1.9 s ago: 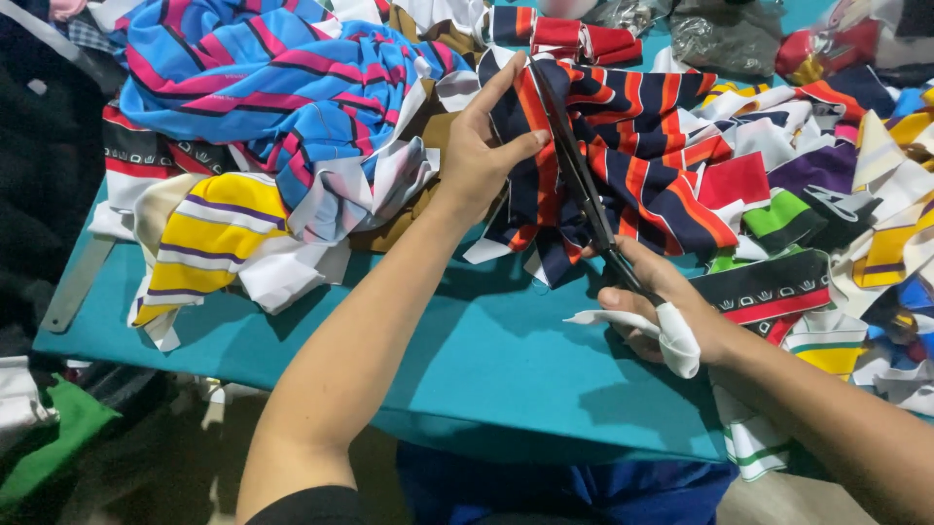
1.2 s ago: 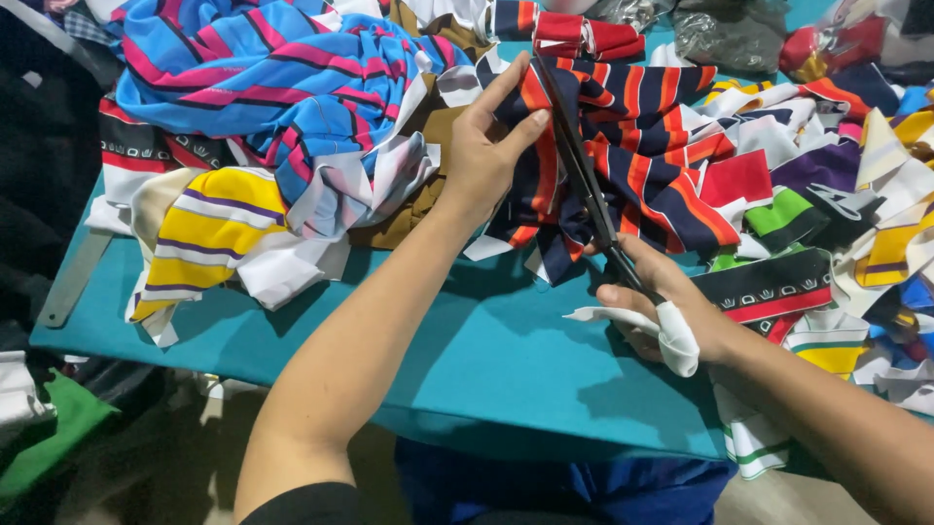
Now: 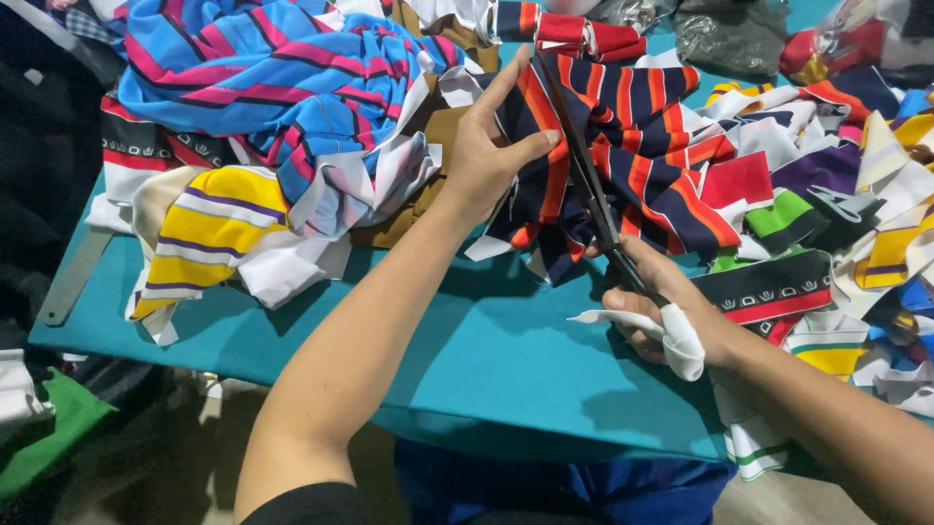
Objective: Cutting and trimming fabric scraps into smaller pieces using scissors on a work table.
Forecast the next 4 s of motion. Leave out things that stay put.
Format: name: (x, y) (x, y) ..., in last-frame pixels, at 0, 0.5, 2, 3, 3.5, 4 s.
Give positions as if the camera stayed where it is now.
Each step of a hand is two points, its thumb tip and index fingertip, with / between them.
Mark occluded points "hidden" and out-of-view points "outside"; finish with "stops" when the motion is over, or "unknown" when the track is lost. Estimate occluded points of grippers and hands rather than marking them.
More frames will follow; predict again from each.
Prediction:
left hand: (551, 130)/(527, 54) (534, 110)/(524, 57) (537, 119)/(525, 56) stops

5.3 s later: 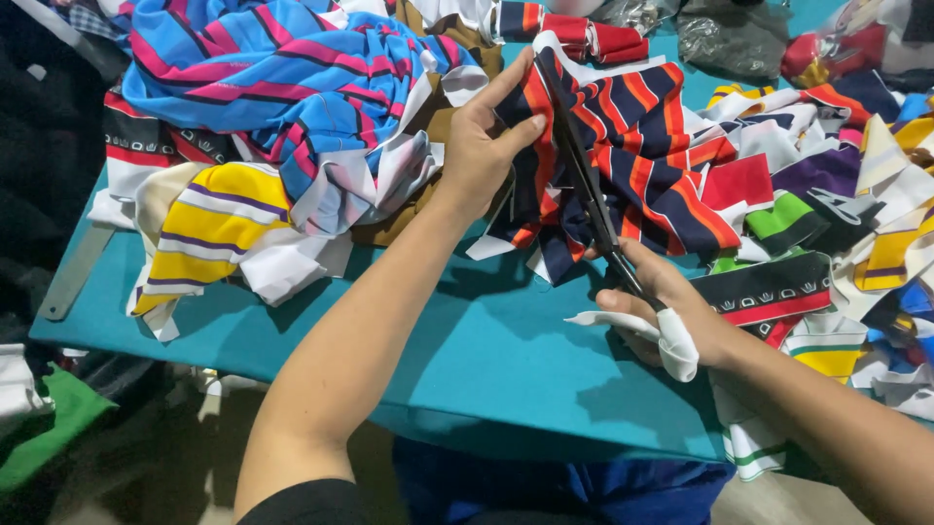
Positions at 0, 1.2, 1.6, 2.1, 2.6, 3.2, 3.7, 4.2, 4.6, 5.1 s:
left hand: (542, 117)/(531, 58) (557, 137)/(531, 54) (535, 104)/(516, 56) (518, 92)/(528, 87) (527, 105)/(546, 105) (527, 105)/(550, 107) (536, 113)/(551, 118) (535, 101)/(543, 97) (534, 118)/(545, 111) (544, 119)/(556, 110)

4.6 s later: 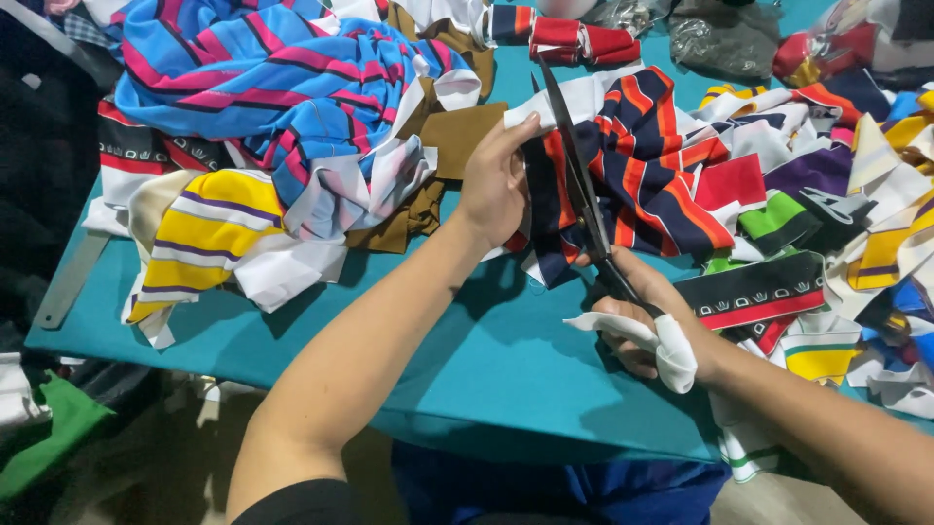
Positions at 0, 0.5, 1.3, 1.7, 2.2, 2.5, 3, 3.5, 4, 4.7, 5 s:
large black tailor's scissors: (594, 223) (596, 223) (598, 221) (601, 218) (635, 186) (645, 205) (649, 201) stops
navy and orange striped fabric: (630, 163) (632, 164) (637, 165) (647, 146) stops
navy and orange fabric strip with white back: hidden hidden hidden (558, 198) (583, 223) (580, 233) (582, 234) (598, 232) (636, 223) (652, 208) (641, 211)
left hand: (529, 122)/(540, 114) (539, 123)/(551, 113) (550, 132)/(558, 120) (578, 151)/(578, 139) (599, 220)/(601, 210) (602, 232)/(585, 225) (598, 228)/(579, 222) (607, 236)/(608, 223) (629, 243)/(627, 225) (624, 233)/(595, 242) (593, 246)/(609, 232)
right hand: (597, 310)/(575, 266) (601, 303)/(574, 266) (590, 299)/(574, 266) (596, 290)/(578, 254) (656, 276)/(660, 171) (696, 291)/(704, 201) (711, 266)/(713, 184) (682, 238)/(699, 282) (706, 217)/(704, 207) (732, 195)/(727, 189) (774, 211)/(790, 130)

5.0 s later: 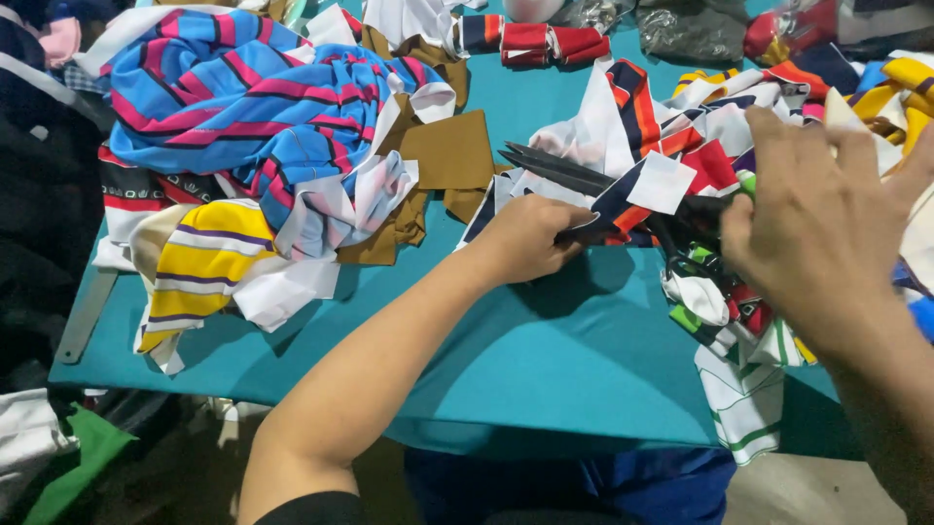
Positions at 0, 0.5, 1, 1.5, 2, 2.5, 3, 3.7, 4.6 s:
navy and orange fabric strip with white back: (625, 204) (624, 201) (631, 209) (703, 205) (654, 222) (617, 229) (641, 238) (621, 246) (576, 189)
left hand: (580, 242)/(596, 226) (609, 210)/(599, 257) (649, 254)/(677, 222) (575, 260)/(595, 277) (634, 233)/(668, 207) (582, 193)/(593, 196) (593, 188)/(604, 186) (609, 198)/(607, 239) (482, 134)/(513, 171)
right hand: (751, 194)/(758, 113) (714, 209)/(691, 161) (602, 263)/(601, 256) (757, 141)/(750, 143) (632, 226)/(631, 221) (620, 256)/(615, 257) (649, 260)/(635, 210) (611, 268)/(623, 198) (618, 258)/(614, 254)

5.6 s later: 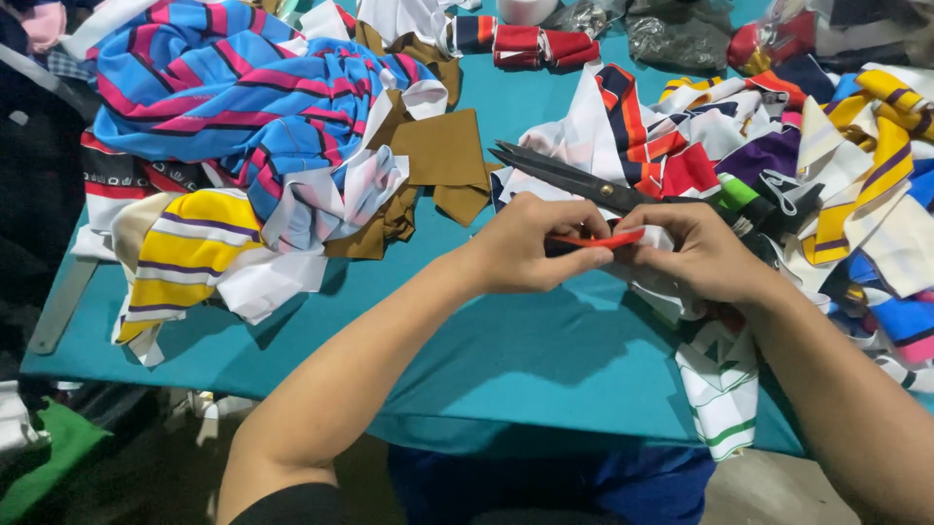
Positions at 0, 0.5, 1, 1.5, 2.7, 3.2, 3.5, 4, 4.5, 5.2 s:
navy and orange fabric strip with white back: (620, 245) (629, 280) (647, 281) (575, 255) (547, 256) (565, 260) (564, 260) (541, 259) (544, 254) (599, 240)
left hand: (610, 251)/(605, 243) (650, 337)/(692, 201) (684, 309)/(688, 195) (513, 250)/(517, 260) (524, 279)/(526, 271) (528, 275)/(525, 269) (524, 272)/(524, 268) (454, 296)/(418, 262) (455, 283)/(459, 268) (594, 238)/(587, 232)
right hand: (622, 254)/(612, 244) (619, 278)/(618, 275) (636, 236)/(645, 258) (636, 204)/(635, 222) (600, 301)/(584, 271) (687, 352)/(673, 283) (696, 294)/(715, 269) (630, 281)/(634, 245) (636, 253)/(624, 235) (623, 237)/(617, 193)

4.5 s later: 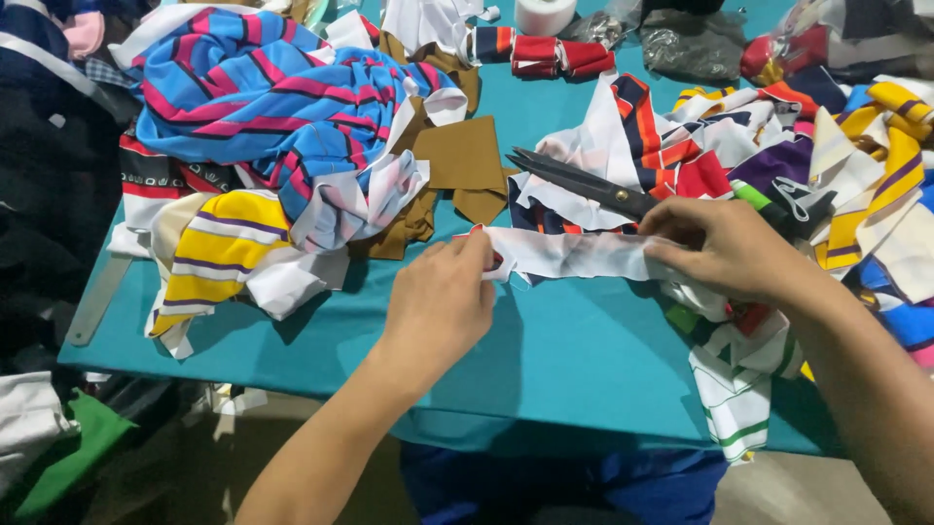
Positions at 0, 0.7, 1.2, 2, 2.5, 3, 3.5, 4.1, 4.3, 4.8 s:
navy and orange fabric strip with white back: (562, 254) (616, 241) (618, 248) (617, 266) (620, 268) (618, 267) (617, 270) (609, 254) (607, 255) (608, 247)
left hand: (475, 280)/(480, 265) (612, 239)/(604, 233) (614, 215)/(621, 227) (615, 269)/(624, 260) (621, 272)/(625, 261) (614, 272)/(620, 258) (612, 270)/(620, 264) (610, 241)/(620, 239) (606, 243)/(616, 241) (609, 234)/(617, 230)
right hand: (651, 255)/(640, 237) (639, 239)/(634, 196) (635, 240)/(629, 212) (688, 284)/(715, 194) (696, 241)/(670, 198) (721, 272)/(731, 206) (700, 265)/(711, 232) (651, 229)/(657, 206) (714, 229)/(673, 179) (637, 250)/(647, 207)

